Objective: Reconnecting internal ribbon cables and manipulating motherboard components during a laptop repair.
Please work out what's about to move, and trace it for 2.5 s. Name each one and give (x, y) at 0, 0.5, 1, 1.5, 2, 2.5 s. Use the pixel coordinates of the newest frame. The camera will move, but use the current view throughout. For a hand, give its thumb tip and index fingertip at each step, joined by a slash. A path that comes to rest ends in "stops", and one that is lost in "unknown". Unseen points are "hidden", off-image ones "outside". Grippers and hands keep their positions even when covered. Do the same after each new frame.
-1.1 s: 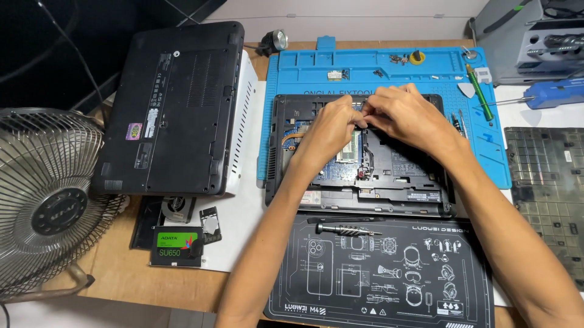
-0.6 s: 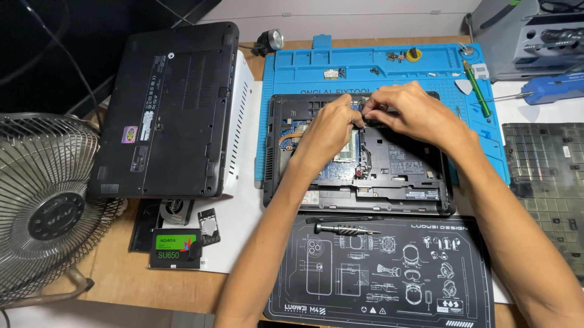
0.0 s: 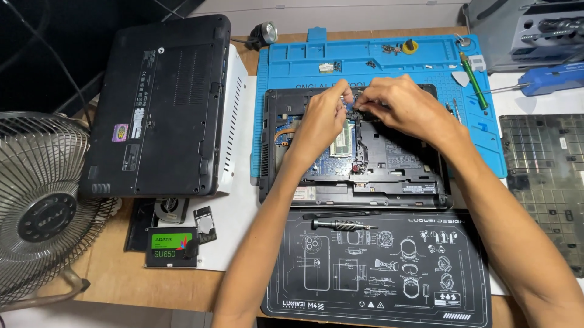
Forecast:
left hand: (340, 112)/(349, 106) (343, 113)/(352, 99) (342, 112)/(347, 96) (342, 113)/(353, 89) (341, 116)/(361, 78) (339, 112)/(355, 84)
right hand: (364, 111)/(362, 112) (361, 115)/(359, 114) (352, 112)/(351, 111) (351, 113)/(352, 98) (352, 110)/(358, 93) (351, 107)/(355, 91)

